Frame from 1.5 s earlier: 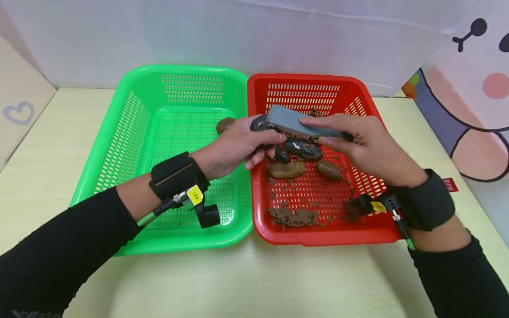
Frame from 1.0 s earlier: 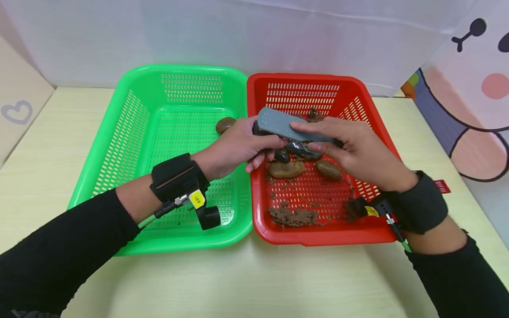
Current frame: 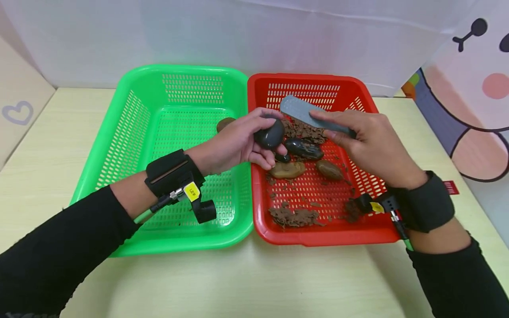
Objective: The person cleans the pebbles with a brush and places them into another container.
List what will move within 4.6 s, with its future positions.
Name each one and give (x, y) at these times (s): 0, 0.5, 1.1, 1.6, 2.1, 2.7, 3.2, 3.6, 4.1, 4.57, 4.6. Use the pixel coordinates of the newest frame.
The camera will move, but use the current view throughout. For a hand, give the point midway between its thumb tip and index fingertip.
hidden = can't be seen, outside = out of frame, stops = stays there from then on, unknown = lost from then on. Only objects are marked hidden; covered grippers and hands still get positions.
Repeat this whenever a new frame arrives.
gray-blue scrub brush: (314, 117) (314, 115) (313, 115) (312, 115) (309, 120) (305, 124) (306, 124) (304, 126) (305, 123) stops
right hand: (320, 124) (319, 124) (319, 125) (318, 124) (316, 128) (311, 133) (312, 133) (311, 134) (313, 131) stops

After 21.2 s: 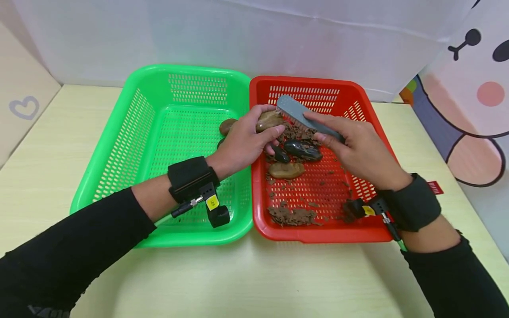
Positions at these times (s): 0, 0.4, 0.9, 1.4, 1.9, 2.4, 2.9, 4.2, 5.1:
gray-blue scrub brush: (309, 119) (300, 126) (309, 120) (306, 123) (302, 125) (301, 128) (310, 123) stops

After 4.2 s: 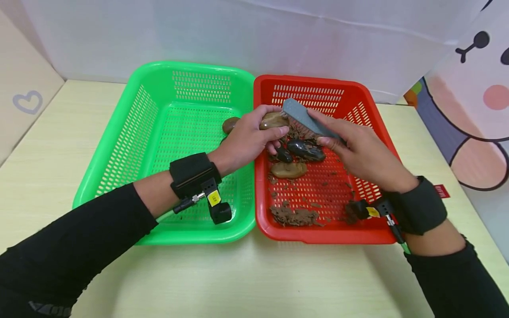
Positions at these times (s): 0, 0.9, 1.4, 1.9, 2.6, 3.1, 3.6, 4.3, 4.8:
gray-blue scrub brush: (313, 122) (314, 121) (314, 121) (310, 123) (313, 122) (314, 122) (313, 122) (306, 129) (306, 130)

